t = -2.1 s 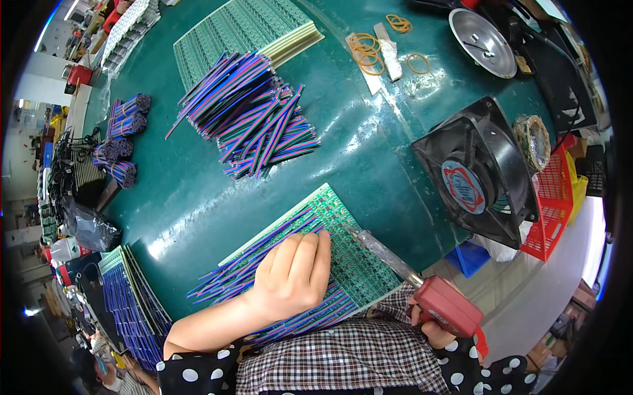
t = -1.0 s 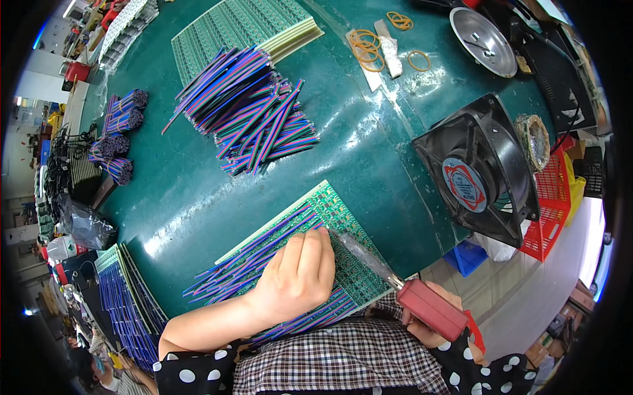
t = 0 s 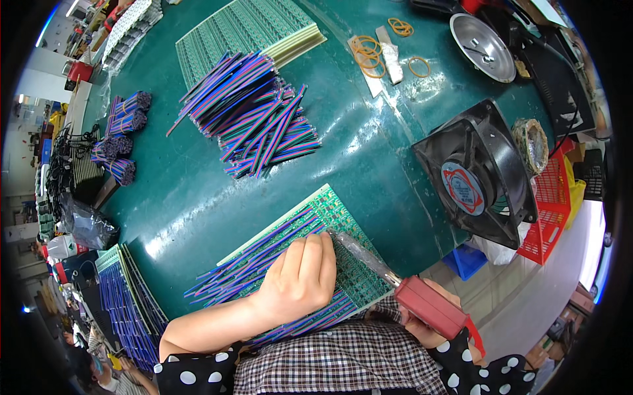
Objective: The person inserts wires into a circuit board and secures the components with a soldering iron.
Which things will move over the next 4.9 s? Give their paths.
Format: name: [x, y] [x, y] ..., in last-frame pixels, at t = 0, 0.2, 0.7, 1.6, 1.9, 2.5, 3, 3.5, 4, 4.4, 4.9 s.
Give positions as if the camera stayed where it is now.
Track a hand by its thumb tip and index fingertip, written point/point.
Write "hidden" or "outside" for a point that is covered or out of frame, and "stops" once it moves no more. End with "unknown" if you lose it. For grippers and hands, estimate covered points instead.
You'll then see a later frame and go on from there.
red soldering gun: [412, 293] [416, 294] [420, 295] [416, 297] [443, 311] [560, 259] [433, 294] [420, 294] [422, 294] [426, 294] [436, 290]
right hand: [389, 325]/[412, 280] [393, 330]/[414, 285] [402, 326]/[421, 281] [392, 329]/[417, 285] [419, 343]/[425, 313] [536, 271]/[550, 253] [410, 323]/[423, 288] [399, 321]/[416, 281] [401, 325]/[417, 283] [403, 326]/[418, 283] [408, 319]/[427, 278]

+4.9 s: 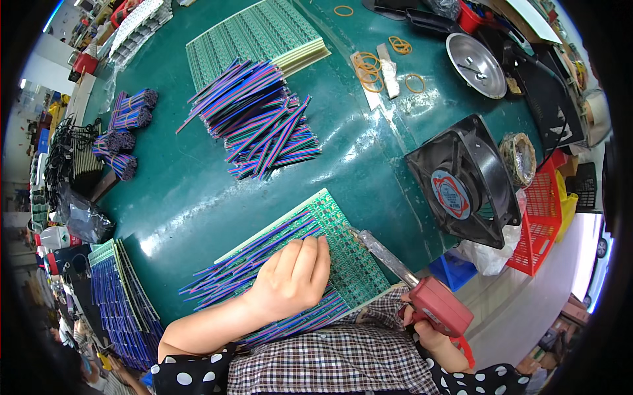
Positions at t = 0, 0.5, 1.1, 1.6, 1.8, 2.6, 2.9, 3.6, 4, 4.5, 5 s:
red soldering gun: [425, 294] [435, 291] [436, 292] [432, 298] [423, 301] [406, 300] [413, 301] [405, 303] [410, 303] [416, 299] [426, 290]
multicolored ribbon wire: hidden hidden [294, 144] [321, 236] [324, 239] [323, 239] [322, 239] [321, 238] [320, 240] [316, 240] hidden
left hand: [312, 255]/[320, 238] [297, 221]/[302, 204] [292, 146]/[290, 139] [310, 257]/[321, 237] [313, 262]/[326, 241] [312, 263]/[322, 242] [311, 263]/[321, 242] [313, 257]/[321, 242] [313, 259]/[321, 243] [316, 255]/[319, 246] [300, 136]/[297, 124]
right hand: [398, 323]/[416, 283] [407, 319]/[424, 278] [412, 325]/[428, 280] [409, 330]/[420, 290] [396, 332]/[408, 299] [386, 325]/[403, 297] [387, 335]/[410, 294] [386, 327]/[404, 299] [388, 334]/[409, 291] [390, 325]/[409, 293] [406, 321]/[417, 283]

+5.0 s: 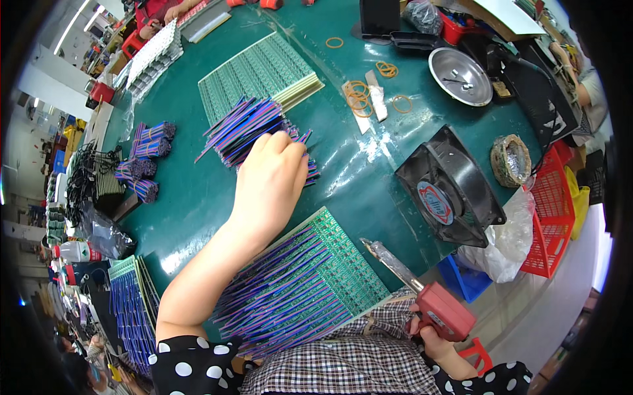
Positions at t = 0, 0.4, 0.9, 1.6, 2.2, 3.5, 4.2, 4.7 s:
red soldering gun: [431, 299] [430, 300] [439, 306] [434, 307] [418, 311] [449, 302] [449, 299] [447, 296]
multicolored ribbon wire: [305, 137] [304, 136] [332, 262] [327, 260] [330, 256] [249, 251] [228, 230] [233, 246]
left hand: [302, 162]/[299, 152] [309, 138]/[301, 136] [323, 278]/[333, 263] [322, 269]/[322, 259] [319, 274]/[325, 259] [255, 233]/[251, 227] [213, 218]/[209, 205] [239, 252]/[235, 240]
right hand: [412, 330]/[423, 293] [415, 330]/[425, 292] [418, 339]/[428, 300] [411, 339]/[424, 299] [399, 337]/[413, 306] [437, 334]/[439, 302] [439, 331]/[441, 302] [438, 329]/[436, 302]

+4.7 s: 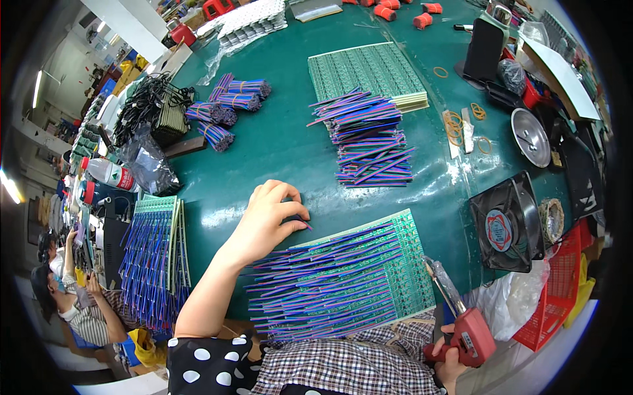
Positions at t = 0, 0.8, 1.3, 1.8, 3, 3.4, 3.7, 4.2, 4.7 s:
red soldering gun: [469, 324] [466, 335] [450, 337] [440, 337] [454, 337] [462, 329] [460, 328] [462, 332] [448, 342]
multicolored ribbon wire: [300, 220] [405, 263] [394, 259] [393, 258] [385, 258] hidden hidden hidden hidden
multicolored ribbon wire: hidden hidden hidden hidden hidden hidden [396, 152] [391, 215] [393, 266]
left hand: [303, 228]/[304, 215] [390, 279]/[405, 265] [380, 274]/[391, 260] [380, 272]/[391, 260] [380, 274]/[389, 261] [392, 227]/[396, 217] [392, 164]/[391, 156] [395, 220]/[396, 218] [380, 281]/[393, 267]
right hand: [454, 350]/[456, 328] [447, 362]/[452, 333] [426, 362]/[444, 329] [415, 355]/[433, 331] [418, 361]/[435, 335] [436, 354]/[457, 323] [444, 352]/[450, 325] [445, 358]/[452, 330] [422, 367]/[439, 335]

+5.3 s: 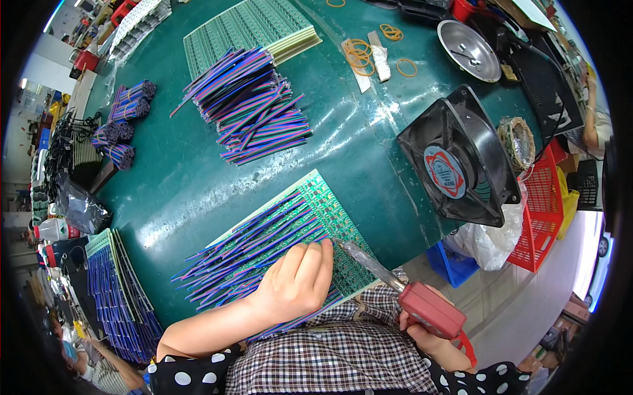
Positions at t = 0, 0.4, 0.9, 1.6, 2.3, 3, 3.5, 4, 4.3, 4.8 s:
red soldering gun: [415, 298] [416, 301] [413, 303] [426, 300] [433, 288] [441, 298] [424, 306] [419, 304] stops
multicolored ribbon wire: hidden hidden hidden hidden [293, 132] [338, 258] [329, 246] [327, 246] stops
left hand: [316, 258]/[322, 242] [316, 257]/[321, 241] [317, 253]/[322, 242] [315, 253]/[322, 241] [295, 142]/[296, 126] [327, 265]/[333, 256] [319, 268]/[329, 248] [319, 267]/[329, 248] stops
right hand: [393, 324]/[406, 295] [394, 332]/[407, 299] [391, 335]/[410, 294] [400, 331]/[413, 299] [419, 321]/[418, 287] [419, 331]/[427, 294] [400, 334]/[410, 309] [396, 330]/[411, 298] [395, 337]/[413, 298] [396, 338]/[412, 298]

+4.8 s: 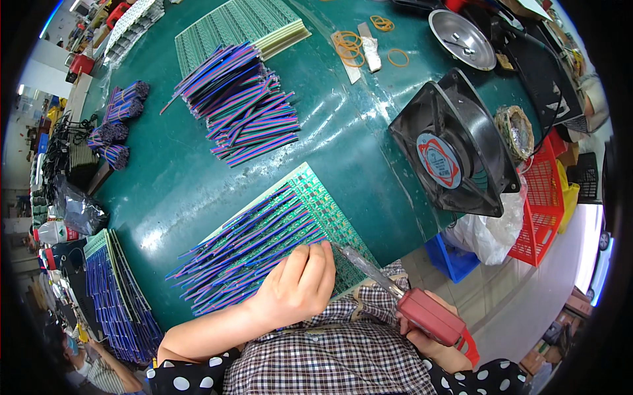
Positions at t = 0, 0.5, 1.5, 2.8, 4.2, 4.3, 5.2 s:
red soldering gun: [414, 304] [415, 303] [415, 299] [539, 246] [537, 313] [537, 308] [494, 309]
multicolored ribbon wire: hidden hidden hidden hidden [243, 150] [244, 151] [271, 196]
left hand: [317, 261]/[321, 245] [317, 255]/[322, 245] [318, 262]/[323, 247] [294, 183]/[291, 175] [252, 129]/[255, 121] [252, 126]/[253, 118] [283, 207]/[284, 184]
right hand: [394, 336]/[411, 294] [390, 333]/[416, 290] [394, 328]/[408, 296] [521, 255]/[528, 241] [515, 325]/[530, 312] [517, 319]/[530, 305] [470, 325]/[482, 299]

